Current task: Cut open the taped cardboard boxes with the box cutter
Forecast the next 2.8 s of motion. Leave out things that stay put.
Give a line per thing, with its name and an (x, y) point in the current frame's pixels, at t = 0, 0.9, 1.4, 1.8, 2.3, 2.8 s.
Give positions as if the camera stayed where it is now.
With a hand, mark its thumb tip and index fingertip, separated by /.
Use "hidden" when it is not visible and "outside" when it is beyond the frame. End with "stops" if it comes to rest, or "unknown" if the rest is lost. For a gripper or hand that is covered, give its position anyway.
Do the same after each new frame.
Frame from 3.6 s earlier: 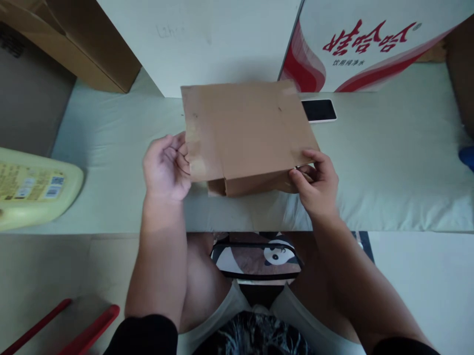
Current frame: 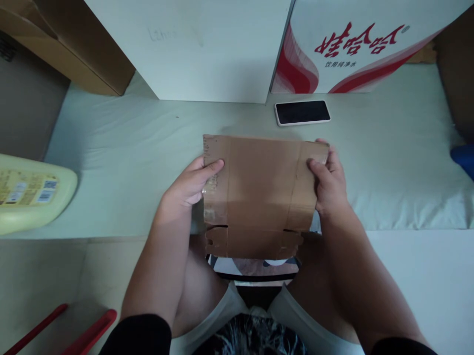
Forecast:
small taped cardboard box: (261, 192) (225, 145) (440, 116) outside hidden hidden
right hand: (309, 159)/(313, 148) (281, 176)/(283, 182) (442, 211)/(446, 219) outside (386, 132)/(385, 132) (217, 113)/(213, 107)

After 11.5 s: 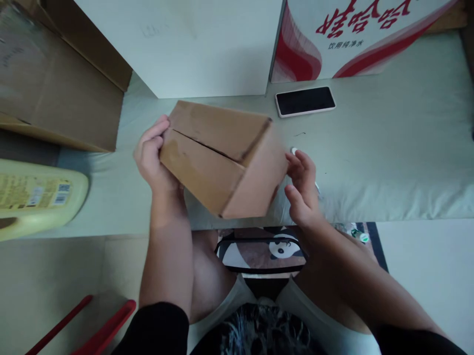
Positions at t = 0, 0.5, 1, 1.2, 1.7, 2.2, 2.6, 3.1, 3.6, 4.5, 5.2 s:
white box cutter: (297, 161) (297, 161) (297, 161) (297, 161) (297, 161) (297, 161) (297, 161) (350, 123) hidden hidden (265, 156)
small cardboard box with black scribbles: (222, 160) (243, 113) (270, 137) (257, 155) (241, 166) (242, 167) (245, 168) (258, 175) (278, 186) stops
left hand: (156, 139)/(168, 124) (174, 133)/(197, 141) (240, 167)/(233, 193) (213, 142)/(209, 148) (209, 149)/(193, 117) (207, 153)/(195, 123) (205, 152)/(195, 123) (216, 158)/(207, 129) (242, 173)/(237, 141) (242, 170)/(239, 144) (241, 171)/(238, 145)
right hand: (285, 189)/(293, 152) (271, 199)/(275, 156) (310, 186)/(296, 160) (297, 191)/(283, 167) (287, 198)/(270, 175) (285, 198)/(274, 179) (309, 167)/(307, 155) (337, 136)/(337, 117) (299, 167)/(281, 144) (283, 174)/(271, 156) (283, 161)/(273, 147)

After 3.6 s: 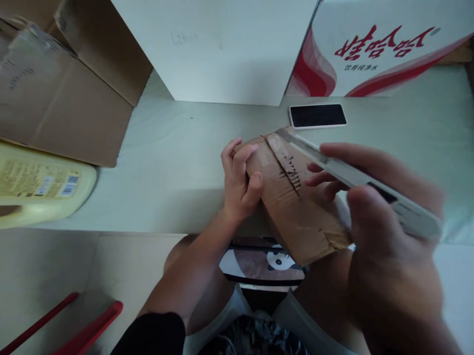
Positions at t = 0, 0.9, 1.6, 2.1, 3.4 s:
white box cutter: hidden hidden (323, 172) (341, 165) (364, 174)
right hand: (330, 182)/(310, 158) (305, 186)/(293, 167) (306, 173)/(295, 158) (307, 165)/(295, 153) (325, 175)/(306, 171)

